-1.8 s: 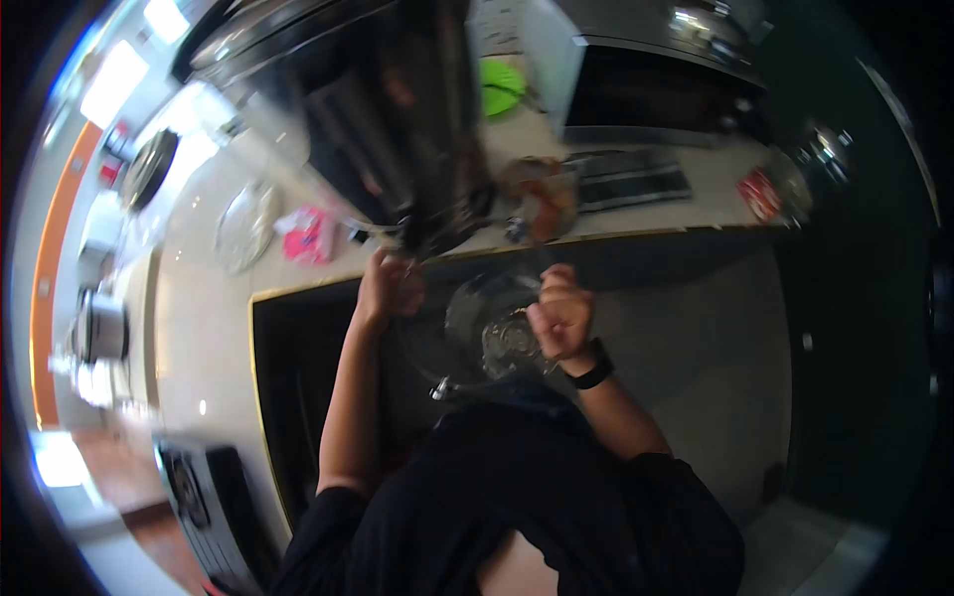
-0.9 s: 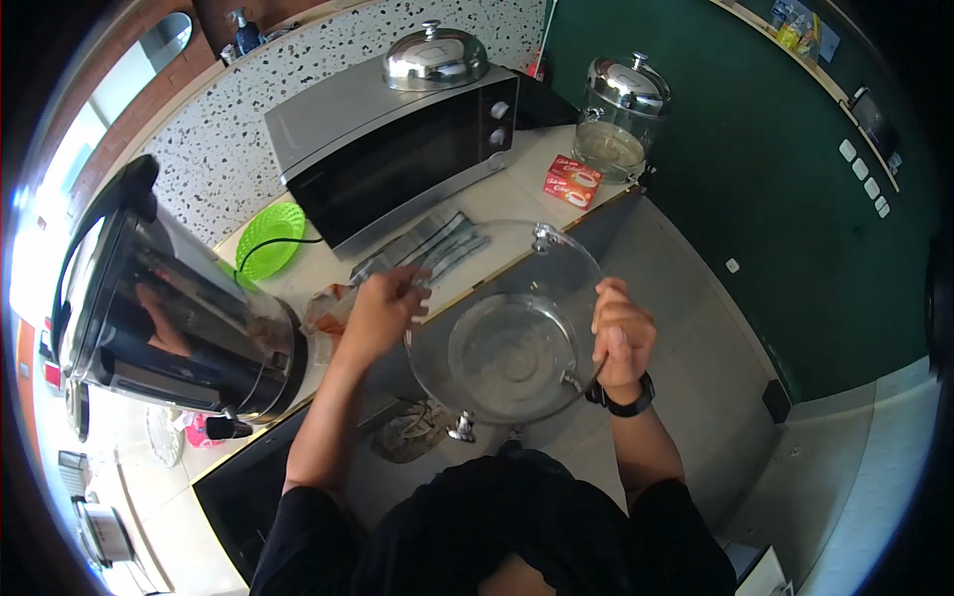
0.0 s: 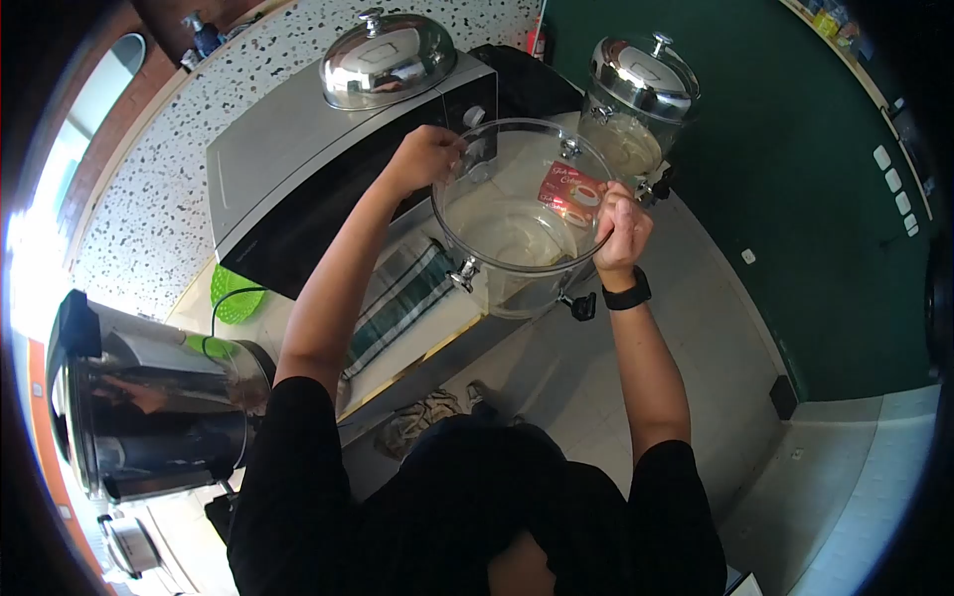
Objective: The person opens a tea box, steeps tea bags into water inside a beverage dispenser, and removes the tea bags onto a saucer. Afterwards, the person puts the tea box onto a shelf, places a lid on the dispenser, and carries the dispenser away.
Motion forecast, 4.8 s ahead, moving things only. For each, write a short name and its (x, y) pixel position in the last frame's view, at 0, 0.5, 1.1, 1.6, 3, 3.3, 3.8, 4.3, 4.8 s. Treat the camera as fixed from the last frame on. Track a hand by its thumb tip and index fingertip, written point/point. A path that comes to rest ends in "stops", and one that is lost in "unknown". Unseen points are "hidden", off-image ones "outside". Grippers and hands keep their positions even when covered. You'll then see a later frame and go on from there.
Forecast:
clear lidless beverage dispenser: (522, 221) (512, 188) (500, 177) (504, 190) stops
red tea box: (571, 194) (571, 194) (571, 194) (571, 196) (606, 234) (606, 240) (615, 234) (608, 235) (617, 236)
left hand: (454, 156)/(462, 148) (462, 123)/(469, 114) (419, 148)/(423, 135) (419, 277)/(424, 281) (624, 230)/(593, 231) (626, 236)/(586, 234) (616, 238)/(582, 229) (614, 230)/(587, 235) (622, 231)/(592, 238)
right hand: (627, 199)/(609, 232) (596, 171)/(585, 201) (567, 174)/(563, 199) (588, 194)/(593, 175) (641, 231)/(635, 201) (639, 234)/(625, 199) (660, 189)/(651, 164) (634, 217)/(633, 211) (629, 215)/(630, 210)

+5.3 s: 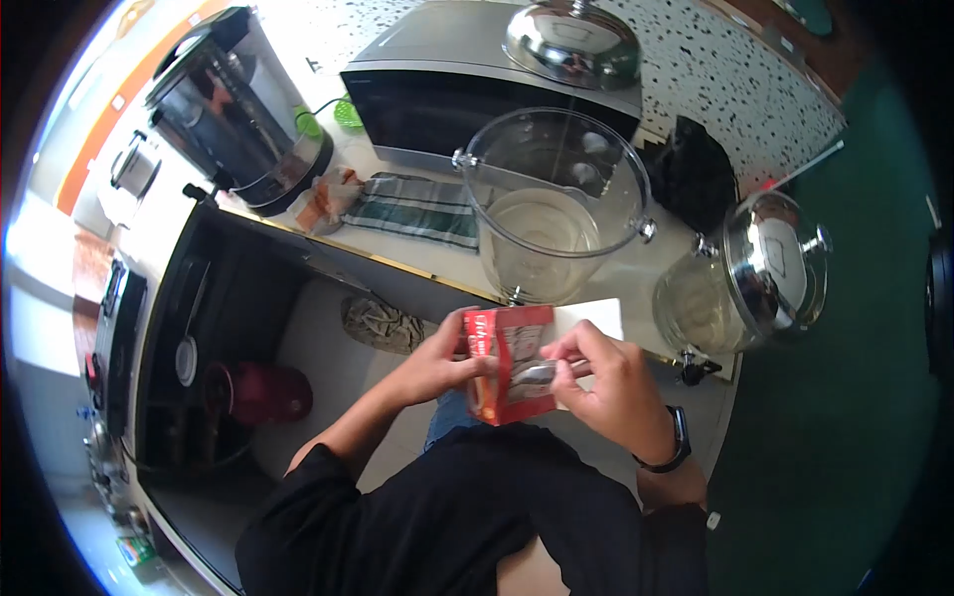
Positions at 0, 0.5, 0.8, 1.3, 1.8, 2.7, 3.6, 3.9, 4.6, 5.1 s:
red tea box: (510, 362) (364, 273) (399, 217) (383, 182) stops
tea bag with string and tag: (537, 372) (493, 204) (530, 153) (508, 155) (500, 126) (488, 155) (525, 195) (502, 179) (499, 164) (499, 192)
left hand: (499, 361)/(483, 313) (334, 271)/(326, 255) (372, 203)/(373, 196) (384, 133)/(382, 121) (491, 113)/(490, 117) (499, 152)/(503, 146) (477, 168)/(473, 136) stops
right hand: (560, 364)/(565, 354) (533, 174)/(524, 173) (571, 131)/(563, 130) (541, 146)/(546, 142) (558, 115)/(563, 114) (590, 30)/(579, 28) (553, 222)/(547, 223) (550, 168)/(546, 171) (574, 105)/(570, 109) (537, 141)/(533, 142)

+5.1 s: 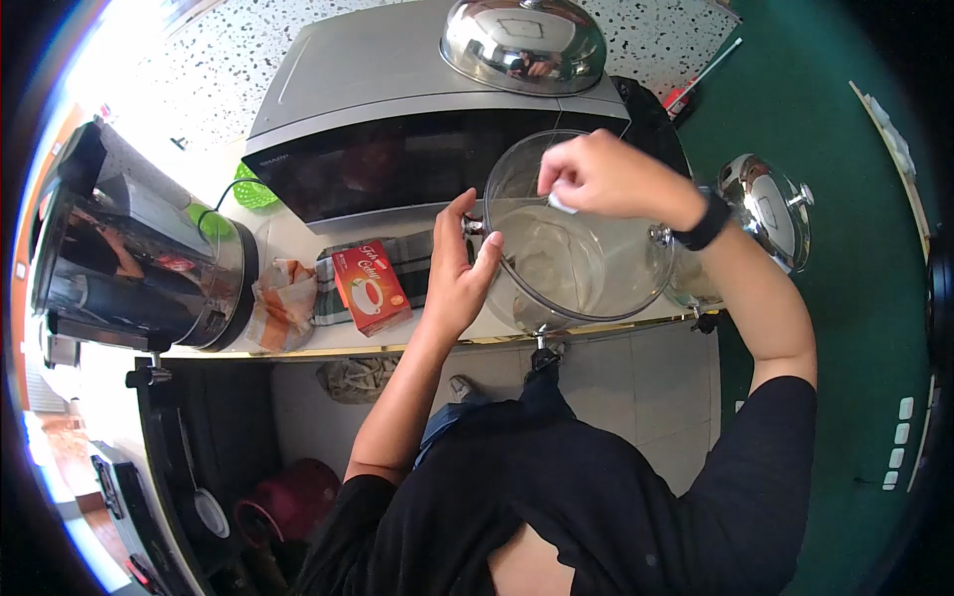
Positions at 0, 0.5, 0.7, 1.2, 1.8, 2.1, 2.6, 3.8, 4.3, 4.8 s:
tea bag with string and tag: (537, 262) (547, 270) (555, 263) (542, 251) (551, 266) (521, 251) (538, 240) (547, 245) (575, 240) (571, 261)
right hand: (562, 190)/(551, 189) (566, 233)/(560, 227) (594, 181)/(595, 175) (588, 219)/(582, 219) (540, 203)/(552, 216) (564, 214)/(572, 209) (574, 182)/(583, 178) (582, 217)/(591, 210) (611, 201)/(619, 198) (612, 197)/(618, 193)

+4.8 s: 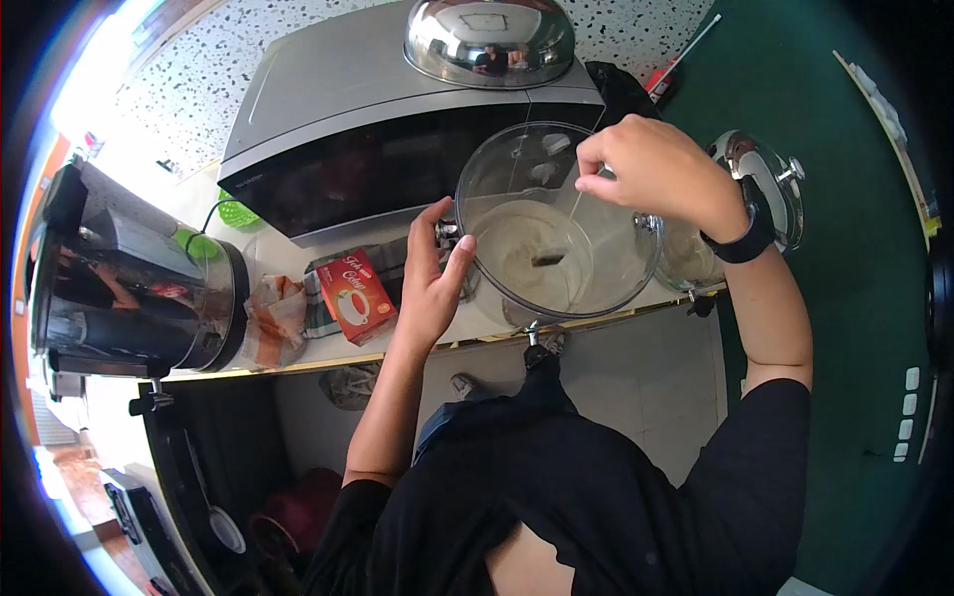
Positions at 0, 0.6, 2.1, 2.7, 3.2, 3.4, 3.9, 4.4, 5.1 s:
tea bag with string and tag: (549, 258) (541, 274) (534, 258) (543, 234) (542, 251) (548, 242) (502, 254) (544, 260) (509, 250)
left hand: (468, 241)/(447, 206) (467, 240)/(446, 205) (467, 242)/(446, 208) (467, 240)/(449, 207) (469, 241)/(450, 208) (467, 239)/(446, 204) (468, 239)/(448, 205) (418, 242)/(408, 209) (345, 305)/(335, 297)
right hand: (585, 188)/(593, 183) (553, 194)/(563, 187) (568, 203)/(574, 198) (581, 187)/(587, 180) (583, 233)/(581, 226) (581, 187)/(588, 182) (548, 232)/(555, 224) (565, 211)/(570, 204) (547, 168)/(559, 163)

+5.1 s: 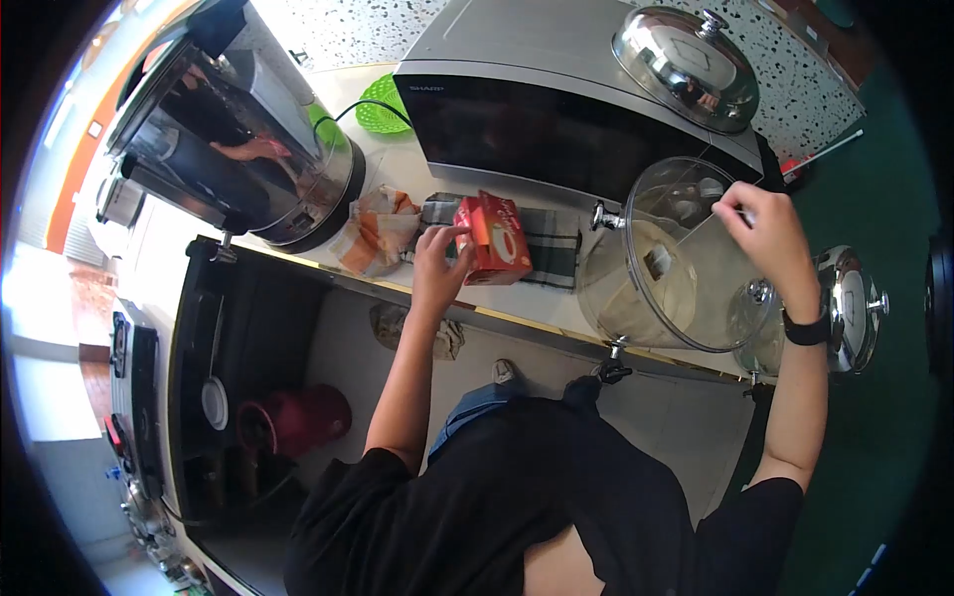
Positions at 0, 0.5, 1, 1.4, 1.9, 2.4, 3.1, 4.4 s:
red tea box: (492, 240) (487, 243) (486, 246) (487, 242) (487, 241) (501, 238) (511, 232) (511, 232)
tea bag with string and tag: (659, 261) (655, 267) (664, 280) (658, 280) (651, 279) (645, 279) (658, 269) (692, 305)
tea bag with string and tag: hidden hidden hidden hidden hidden hidden (456, 242) (682, 248)
left hand: (469, 244)/(462, 233) (460, 244)/(477, 217) (480, 257)/(496, 210) (493, 266)/(504, 204) (500, 263)/(495, 238) (499, 238)/(493, 230) (442, 232)/(437, 232) (737, 181)/(733, 188)
right hand: (720, 207)/(728, 208) (712, 221)/(721, 223) (707, 222)/(716, 219) (682, 247)/(691, 242) (686, 255)/(691, 250) (696, 244)/(703, 242) (722, 232)/(731, 233) (738, 226)/(718, 252)

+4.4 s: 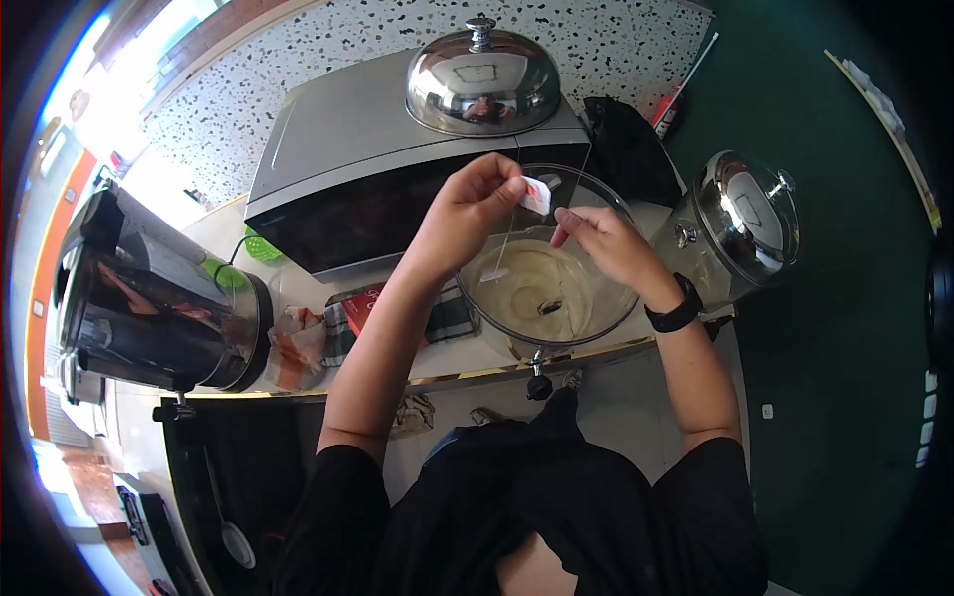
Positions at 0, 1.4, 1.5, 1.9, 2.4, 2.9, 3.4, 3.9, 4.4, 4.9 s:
tea bag with string and tag: (550, 307) (528, 297) (524, 291) (518, 285) (506, 257) (519, 269) (543, 288) (507, 263) (508, 279) (516, 304)
tea bag with string and tag: (493, 271) (516, 289) (511, 293) (507, 282) (512, 247) (532, 266) (523, 289) (518, 253) (515, 269) (532, 297)
left hand: (520, 180)/(523, 188) (532, 252)/(523, 240) (530, 252)/(521, 237) (470, 214)/(449, 183) (468, 219)/(452, 189) (471, 237)/(453, 210) (462, 242)/(451, 218) stops
right hand: (557, 214)/(560, 245) (518, 199)/(513, 243) (504, 211)/(513, 250) (538, 232)/(538, 226) (551, 184)/(568, 187) (565, 225)/(572, 224) (559, 250)/(566, 246) (558, 196)/(569, 200) (562, 224)/(573, 221) (567, 269)/(577, 267)

